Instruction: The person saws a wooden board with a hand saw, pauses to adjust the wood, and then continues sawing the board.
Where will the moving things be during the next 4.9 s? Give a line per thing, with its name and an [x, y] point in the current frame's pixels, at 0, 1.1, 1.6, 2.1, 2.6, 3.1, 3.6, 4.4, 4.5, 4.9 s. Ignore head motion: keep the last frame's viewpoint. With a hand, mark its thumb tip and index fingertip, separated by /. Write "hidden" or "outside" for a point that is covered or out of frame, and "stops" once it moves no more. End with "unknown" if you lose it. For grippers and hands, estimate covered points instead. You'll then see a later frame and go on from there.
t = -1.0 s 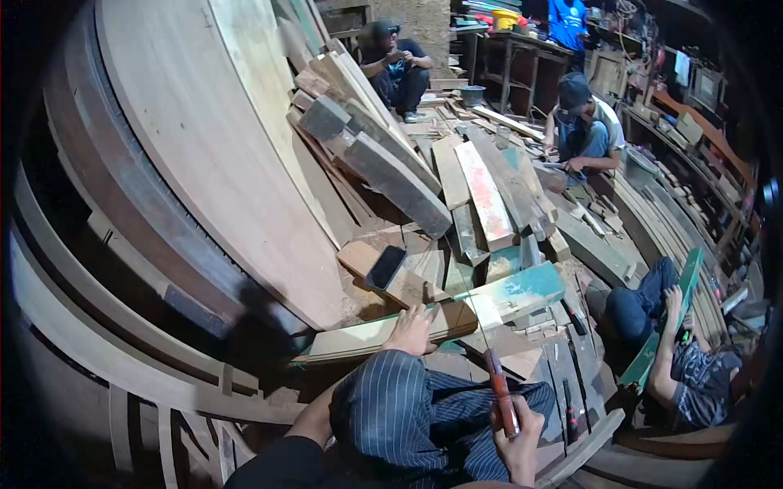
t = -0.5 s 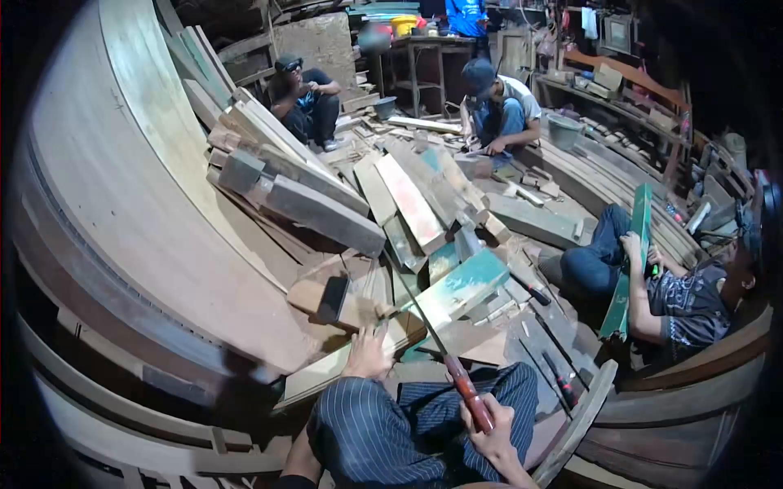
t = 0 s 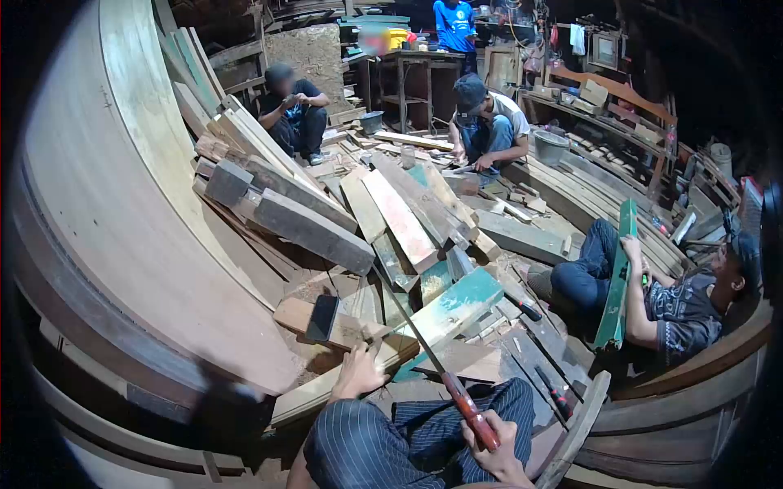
hand saw with red-brown wooden handle: [448, 379] [445, 393] [433, 364] [431, 364] [432, 349] [431, 337] [425, 337] [437, 358] stops
right hand: [460, 426]/[474, 426] [465, 436]/[467, 424] [449, 406]/[458, 401] [445, 408]/[454, 403] [447, 394]/[456, 389] [446, 377]/[456, 378] [438, 380]/[448, 372] [455, 407]/[465, 400] stops

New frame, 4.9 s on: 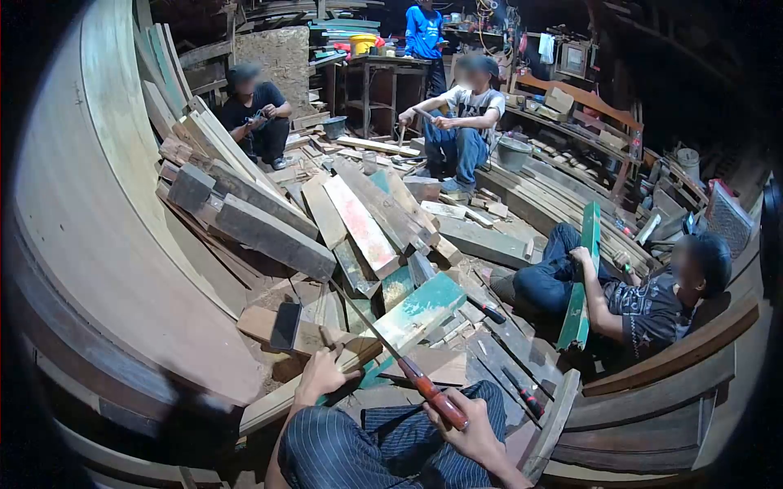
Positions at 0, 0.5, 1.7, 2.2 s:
hand saw with red-brown wooden handle: [405, 363] [403, 365] [397, 359] [381, 367]
right hand: [424, 410]/[435, 403] [421, 412]/[434, 407] [418, 402]/[429, 402] [398, 404]/[411, 404]

